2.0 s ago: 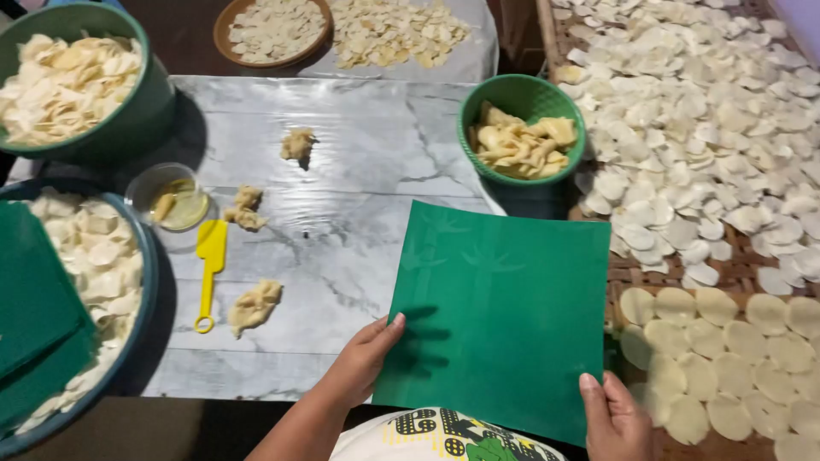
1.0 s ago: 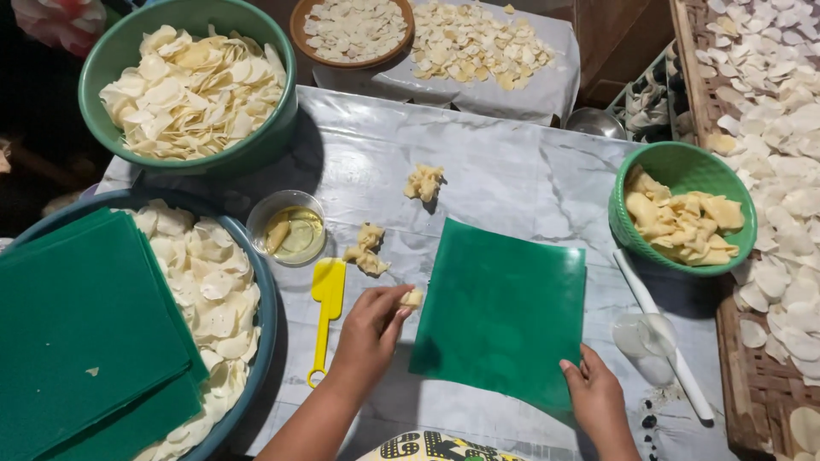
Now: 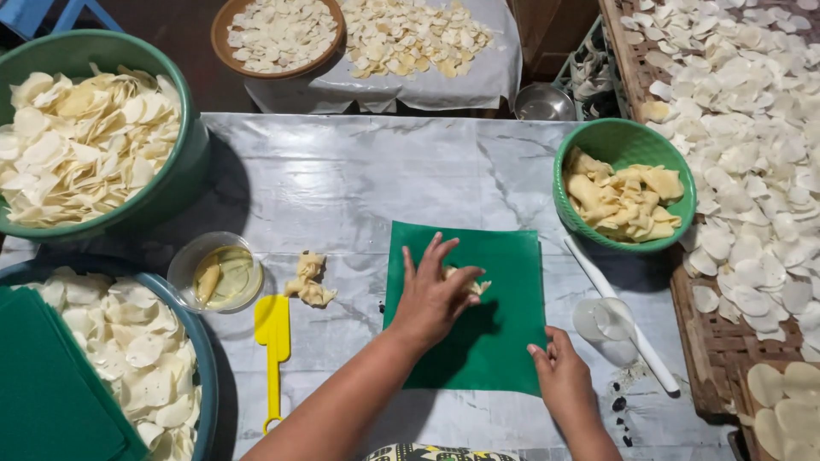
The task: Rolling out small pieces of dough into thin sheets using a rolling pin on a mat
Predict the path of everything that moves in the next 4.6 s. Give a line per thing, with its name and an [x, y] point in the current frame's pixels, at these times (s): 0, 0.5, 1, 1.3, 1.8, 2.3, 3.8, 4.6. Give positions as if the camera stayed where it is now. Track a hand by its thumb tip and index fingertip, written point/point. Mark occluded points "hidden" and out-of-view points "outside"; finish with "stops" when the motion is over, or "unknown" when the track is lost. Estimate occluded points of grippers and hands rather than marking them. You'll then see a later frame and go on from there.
pale dough piece: [466, 284] [441, 247] [433, 282] [438, 274] [481, 329] [481, 329] [481, 329] [464, 315]
white rolling pin: [620, 312] [620, 312] [620, 312] [620, 312] [620, 312] [601, 303] [462, 311] [465, 307]
left hand: [478, 297]/[479, 274] [441, 328]/[429, 284] [434, 328]/[424, 290] [431, 324]/[420, 283] [435, 309]/[414, 278] [481, 297]/[475, 273] [402, 304]/[372, 270] [431, 274]/[412, 235]
right hand: [534, 348]/[544, 333] [438, 230]/[465, 199] [432, 275]/[449, 240] [428, 280]/[454, 239] [502, 325]/[515, 293] [623, 352]/[630, 329] [511, 323]/[499, 304] [485, 294]/[505, 256]

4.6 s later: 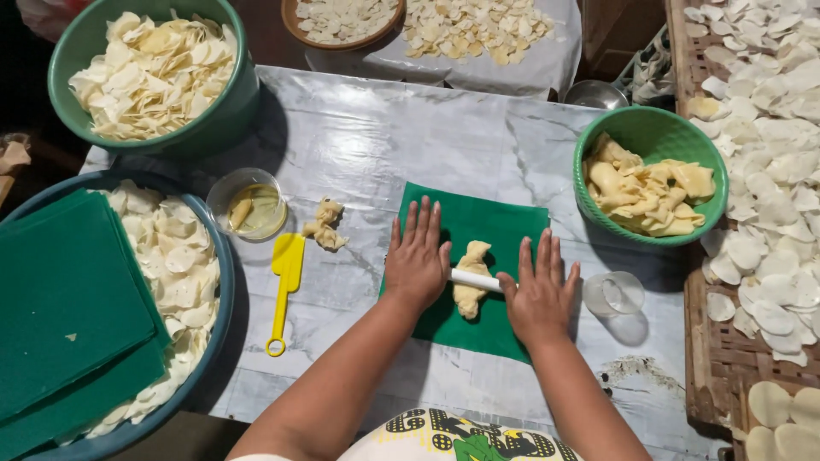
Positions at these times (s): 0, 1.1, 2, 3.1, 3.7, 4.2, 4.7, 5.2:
pale dough piece: [470, 279] [465, 297] [470, 291] [467, 296] [469, 281] [469, 276] [477, 289] [479, 291]
white rolling pin: [475, 280] [469, 298] [475, 284] [470, 293] [471, 302] [468, 291] [472, 295] [503, 269]
left hand: [449, 245]/[438, 205] [440, 251]/[427, 216] [449, 245]/[440, 208] [447, 253]/[429, 216] [443, 270]/[435, 234] [441, 264]/[437, 227] [454, 300]/[454, 265] [487, 324]/[483, 314]
right hand: [499, 275]/[525, 242] [490, 288]/[513, 260] [502, 266]/[529, 242] [493, 260]/[518, 227] [501, 283]/[514, 294] [494, 276]/[515, 247] [487, 314]/[517, 304] [509, 303]/[536, 303]

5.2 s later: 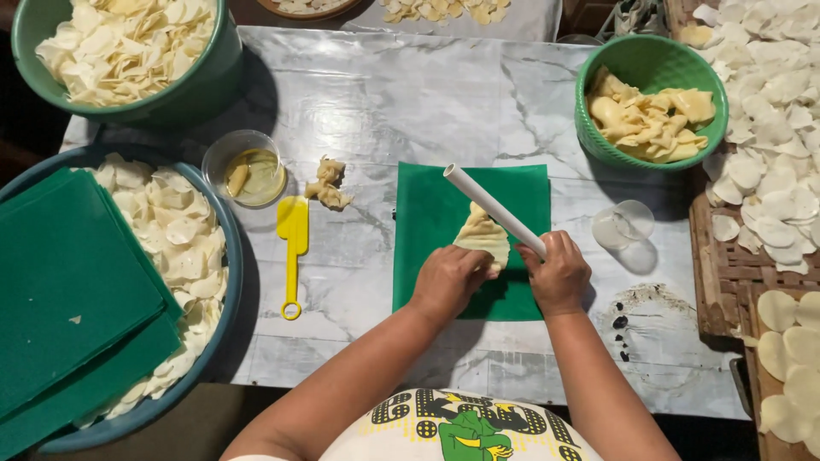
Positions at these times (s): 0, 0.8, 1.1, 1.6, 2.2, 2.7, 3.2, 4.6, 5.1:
white rolling pin: [504, 218] [484, 215] [482, 256] [478, 253] [476, 251] [478, 251] [475, 259] [484, 213] [483, 232]
left hand: [492, 274]/[488, 264] [459, 271]/[452, 260] [450, 228]/[444, 192] [446, 227]/[439, 186] [447, 222]/[436, 185] [448, 220]/[435, 179] [442, 230]/[431, 191] [452, 190]/[443, 150] [448, 185]/[430, 149]
right hand: [513, 252]/[540, 249] [521, 248]/[523, 226] [503, 271]/[502, 242] [503, 249]/[520, 214] [502, 238]/[514, 202] [502, 239]/[528, 251] [503, 245]/[525, 211] [513, 218]/[519, 186] [520, 194]/[533, 167]

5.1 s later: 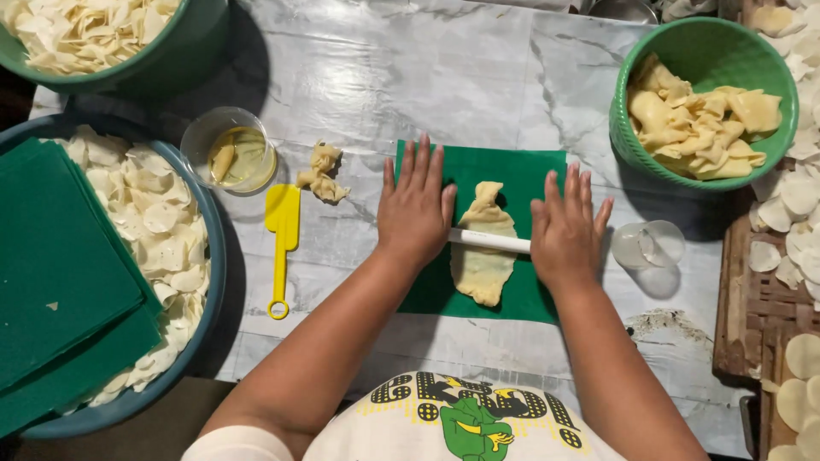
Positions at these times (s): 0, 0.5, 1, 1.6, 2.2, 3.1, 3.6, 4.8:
green plastic mat: [479, 232] [479, 232] [479, 232] [475, 231] [529, 236] stops
pale dough piece: [483, 251] [489, 243] [487, 241] [481, 241] [481, 241] [527, 248] [528, 248] [517, 245]
white rolling pin: [489, 241] [487, 274] [519, 211] [544, 230] [514, 291] [525, 268] [517, 274] [509, 282]
left hand: [456, 189]/[440, 147] [449, 268]/[443, 225] [485, 307]/[490, 280] [440, 235]/[428, 196] [487, 241]/[492, 191] [509, 218]/[509, 173] [498, 222]/[497, 179] [482, 250]/[469, 208]
right hand: [533, 204]/[550, 175] [518, 287]/[536, 248] [549, 273]/[552, 259] [537, 293]/[554, 295] [551, 323]/[555, 298] [556, 298]/[564, 280] [543, 280]/[579, 251] [533, 302]/[544, 286]

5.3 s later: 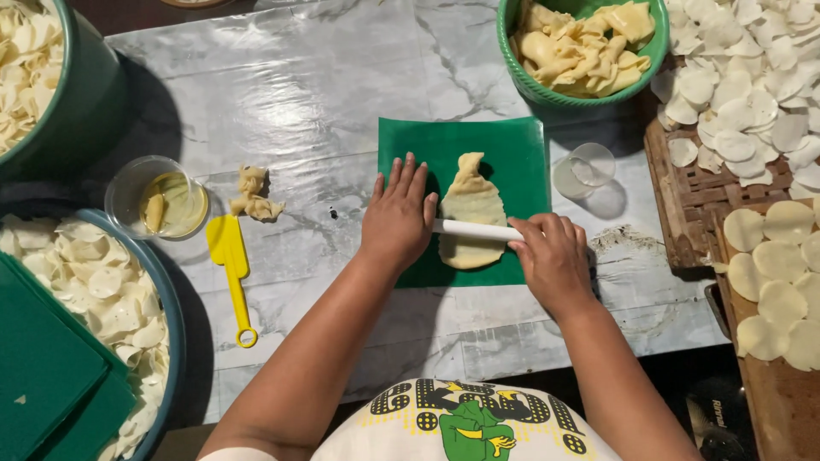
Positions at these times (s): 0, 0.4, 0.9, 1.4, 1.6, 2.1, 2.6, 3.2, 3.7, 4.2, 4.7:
pale dough piece: [471, 214] [470, 219] [470, 223] [471, 219] [471, 219] [466, 227] [466, 227] [445, 268] [449, 268] [450, 296] [449, 297]
white rolling pin: [475, 230] [473, 238] [476, 247] [471, 243] [469, 248] [465, 273] [465, 270] [445, 253] [450, 235] [443, 266] [442, 278]
left hand: [435, 199]/[424, 166] [428, 212]/[419, 167] [427, 216]/[423, 180] [432, 212]/[419, 169] [423, 231]/[413, 177] [424, 239]/[431, 209] [369, 218]/[376, 186] [412, 205]/[396, 166] [441, 225]/[415, 211] [414, 276]/[409, 257] [424, 282]/[425, 260]
right hand: [509, 244]/[513, 221] [508, 239]/[512, 216] [513, 264]/[514, 246] [493, 239]/[520, 197] [499, 238]/[514, 209] [501, 287]/[499, 260] [524, 291]/[516, 269] [458, 229]/[471, 185] [443, 195]/[455, 183] [457, 260]/[455, 252] [498, 295]/[484, 268]

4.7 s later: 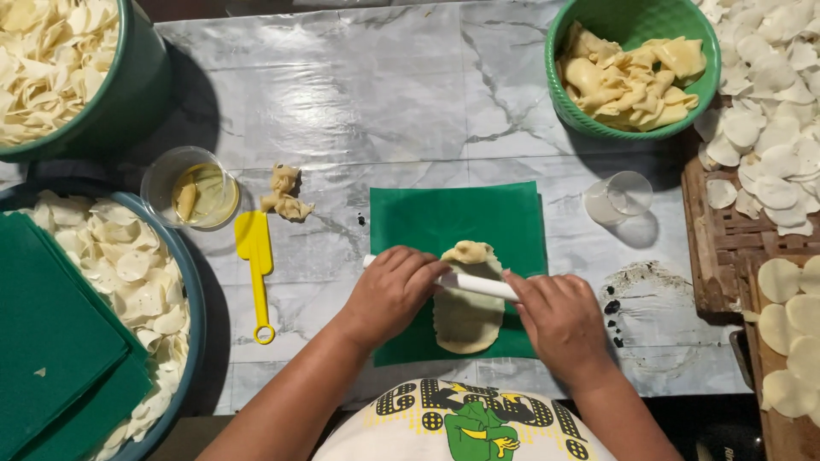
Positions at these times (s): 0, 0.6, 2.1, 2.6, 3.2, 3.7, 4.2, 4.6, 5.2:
green plastic mat: [459, 273] [459, 273] [459, 273] [459, 273] [459, 273] [459, 273] [463, 221] stops
pale dough piece: [469, 300] [473, 284] [467, 269] [468, 280] [472, 272] [467, 269] [469, 225] [468, 227] [472, 237]
white rolling pin: [463, 280] [470, 234] [465, 234] [472, 276] [473, 218] [471, 215] [473, 189] [478, 211] [557, 201]
left hand: [445, 282]/[448, 261] [440, 219]/[435, 179] [442, 213]/[421, 166] [451, 277]/[449, 237] [457, 210]/[442, 161] [455, 194]/[433, 152] [449, 175]/[435, 136] [445, 189]/[433, 173] [480, 183]/[481, 156]
right hand: [516, 304]/[505, 276] [511, 250]/[499, 224] [487, 222]/[510, 178] [486, 286]/[498, 260] [489, 217]/[516, 177] [484, 200]/[514, 161] [487, 193]/[517, 148] [521, 225]/[520, 210] [558, 268]/[559, 263]

